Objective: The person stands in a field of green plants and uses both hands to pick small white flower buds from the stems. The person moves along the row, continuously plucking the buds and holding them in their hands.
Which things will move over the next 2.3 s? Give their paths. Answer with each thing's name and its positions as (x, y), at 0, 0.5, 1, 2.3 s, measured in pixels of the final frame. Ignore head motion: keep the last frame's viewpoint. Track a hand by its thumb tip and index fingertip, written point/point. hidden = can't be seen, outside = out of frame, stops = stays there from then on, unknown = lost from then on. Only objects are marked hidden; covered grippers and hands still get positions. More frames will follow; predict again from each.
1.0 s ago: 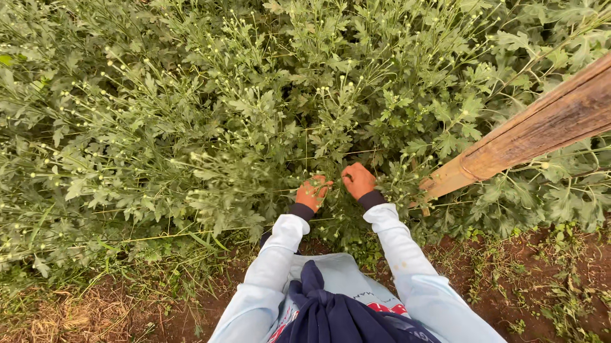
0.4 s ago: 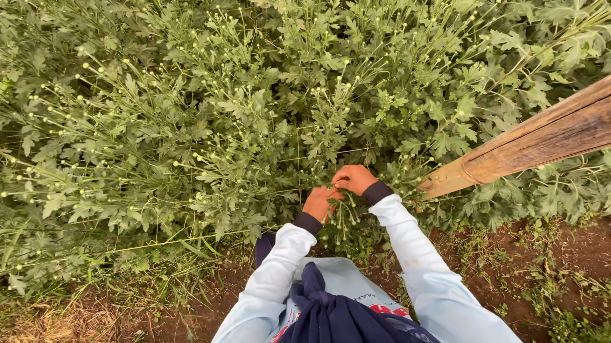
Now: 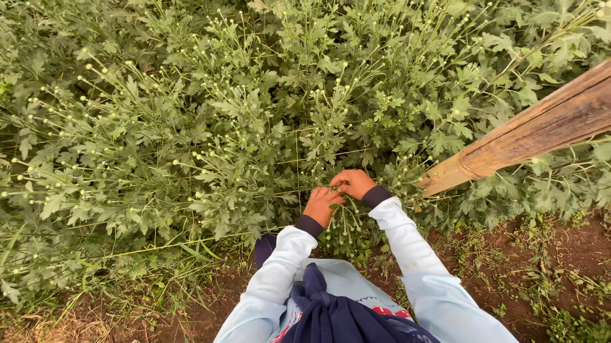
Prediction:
leafy green stem with small flower buds: (346, 209) (343, 185) (353, 171) (359, 163)
left hand: (340, 202)/(337, 206) (337, 187)/(338, 177) (328, 179)/(328, 164) (338, 170)/(339, 177)
right hand: (339, 187)/(332, 184) (357, 169)/(352, 164) (374, 165)/(372, 162) (377, 165)/(376, 158)

